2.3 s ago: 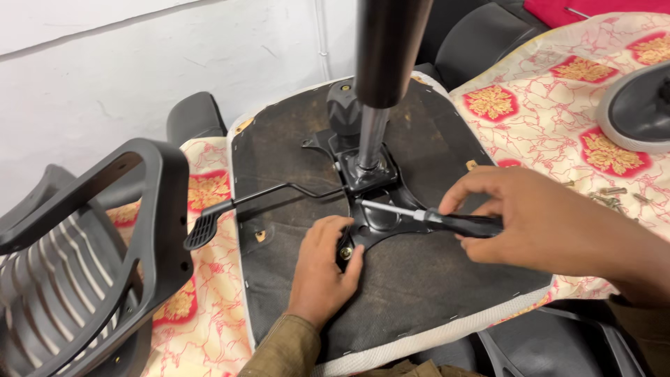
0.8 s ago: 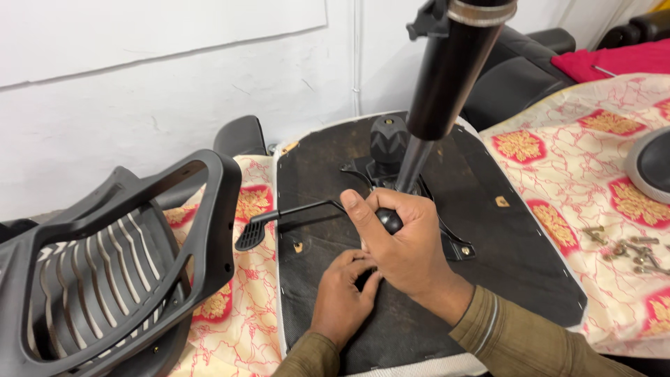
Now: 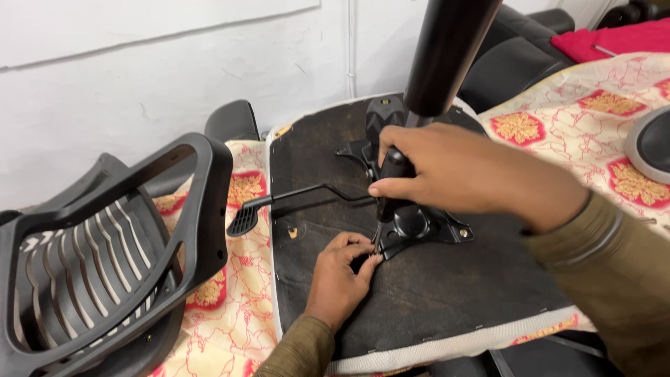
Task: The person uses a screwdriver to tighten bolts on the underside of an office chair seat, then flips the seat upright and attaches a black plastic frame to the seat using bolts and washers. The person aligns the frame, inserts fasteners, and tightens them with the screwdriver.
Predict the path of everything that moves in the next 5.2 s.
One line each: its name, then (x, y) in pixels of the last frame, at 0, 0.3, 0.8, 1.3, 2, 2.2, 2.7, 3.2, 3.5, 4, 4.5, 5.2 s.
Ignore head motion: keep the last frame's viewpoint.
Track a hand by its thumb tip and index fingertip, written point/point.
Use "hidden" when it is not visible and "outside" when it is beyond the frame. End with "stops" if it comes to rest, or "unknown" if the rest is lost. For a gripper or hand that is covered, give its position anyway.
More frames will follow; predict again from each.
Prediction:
right hand: (376, 195)/(393, 166) (384, 200)/(388, 171) (370, 198)/(372, 162) (374, 202)/(398, 162) (389, 189)/(386, 152) (373, 187)/(380, 156) (378, 184)/(378, 153) (381, 194)/(378, 155) (376, 189)/(377, 155) (389, 194)/(382, 161) (361, 207)/(372, 171) (384, 192)/(379, 160)

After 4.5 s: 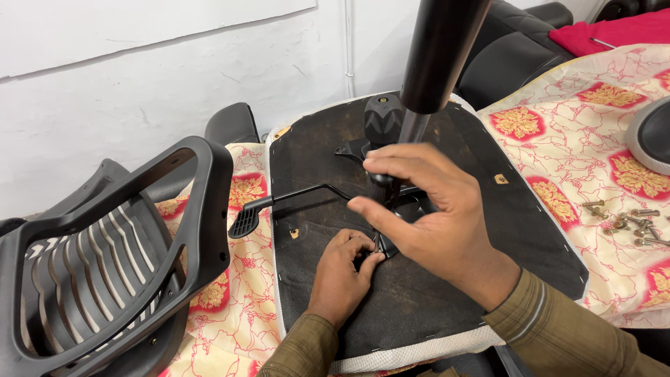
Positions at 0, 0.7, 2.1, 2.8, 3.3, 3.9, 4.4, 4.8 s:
right hand: (358, 204)/(367, 169) (380, 189)/(375, 158) (368, 195)/(374, 164) (381, 189)/(372, 155) (387, 187)/(379, 154) (369, 194)/(375, 162) (366, 198)/(386, 140) (363, 197)/(371, 151)

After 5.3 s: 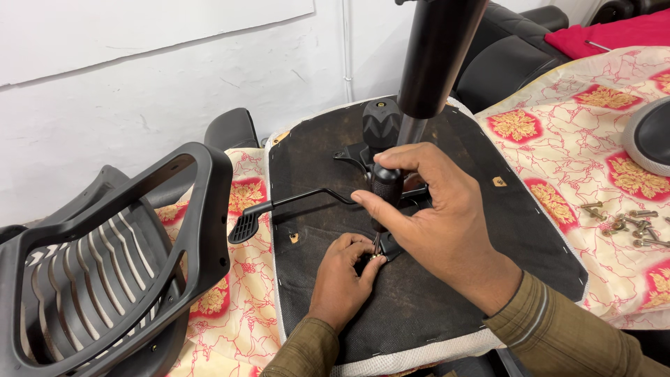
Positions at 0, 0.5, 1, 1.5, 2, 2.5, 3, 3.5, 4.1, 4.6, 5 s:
right hand: (361, 198)/(379, 165) (367, 191)/(381, 164) (366, 191)/(374, 163) (369, 192)/(375, 159) (374, 196)/(378, 160) (371, 194)/(378, 156) (385, 190)/(383, 153) (379, 185)/(386, 149) (372, 177)/(383, 149) (382, 174)/(389, 143) (377, 180)/(393, 151)

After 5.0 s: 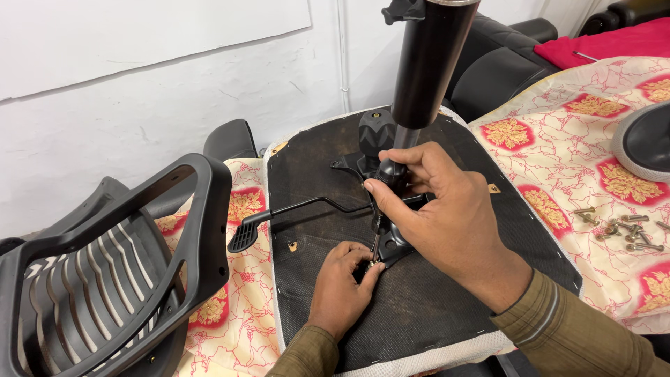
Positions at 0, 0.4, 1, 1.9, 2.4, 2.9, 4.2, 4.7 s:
black-handled screwdriver: (385, 195) (383, 198) (383, 214) (389, 209) (378, 200) (373, 205) (377, 199) (376, 200)
left hand: (383, 268)/(372, 262) (383, 268)/(373, 262) (383, 268)/(374, 260) (383, 268)/(374, 263) (382, 267)/(371, 261) (382, 269)/(374, 262) (383, 268)/(374, 261) (379, 249)/(383, 242)
right hand: (373, 188)/(388, 160) (368, 193)/(385, 170) (348, 222)/(364, 181) (360, 195)/(384, 194) (362, 196)/(363, 173) (350, 215)/(371, 191) (371, 203)/(369, 170) (380, 195)/(376, 166)

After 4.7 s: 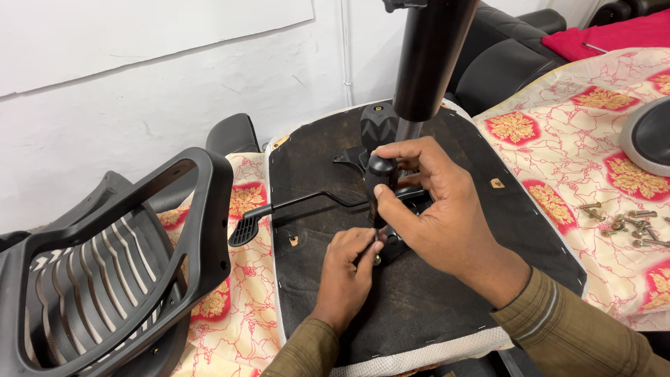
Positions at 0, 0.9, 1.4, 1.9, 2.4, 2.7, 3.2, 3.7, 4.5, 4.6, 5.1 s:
black-handled screwdriver: (378, 195) (374, 195) (362, 200) (370, 200) (363, 203) (368, 203) (373, 198) (365, 197) (371, 198) stops
left hand: (380, 244)/(385, 237) (372, 224)/(374, 197) (375, 221)/(371, 185) (375, 223)/(378, 187) (376, 224)/(381, 189) (378, 222)/(369, 199) (383, 218)/(374, 189) (387, 218)/(372, 194) (384, 221)/(372, 204) (394, 207)/(382, 186) (390, 209)/(385, 186)
right hand: (381, 190)/(378, 160) (367, 192)/(354, 150) (364, 198)/(343, 158) (365, 197)/(352, 151) (364, 203)/(347, 162) (361, 201)/(347, 161) (365, 189)/(354, 140) (365, 196)/(352, 150) (369, 195)/(355, 145) (371, 187)/(358, 140) (378, 185)/(357, 141)

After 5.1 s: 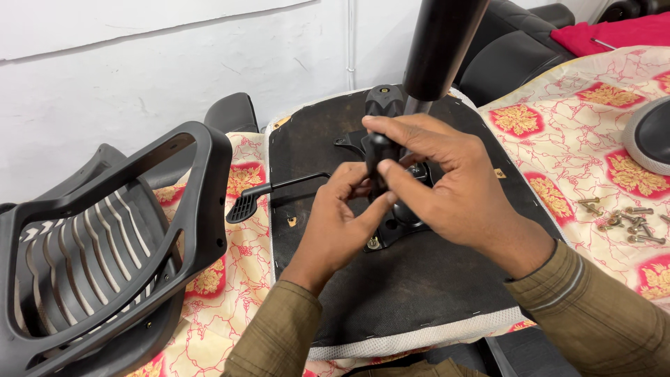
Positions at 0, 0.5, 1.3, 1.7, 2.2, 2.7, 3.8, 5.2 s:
black-handled screwdriver: (378, 181) (379, 178) (377, 179) (383, 181) (383, 174) (381, 175) (386, 175) (433, 157)
left hand: (395, 195)/(391, 172) (382, 200)/(387, 167) (393, 200)/(389, 177) (397, 208)/(388, 183) (395, 198)/(388, 177) (386, 199)/(393, 179) (393, 197)/(387, 172) (375, 245)/(372, 236)
right hand: (386, 169)/(367, 121) (392, 163)/(373, 120) (383, 169)/(372, 121) (377, 174)/(369, 122) (383, 163)/(371, 112) (384, 169)/(377, 100) (381, 164)/(373, 104) (426, 157)/(445, 93)

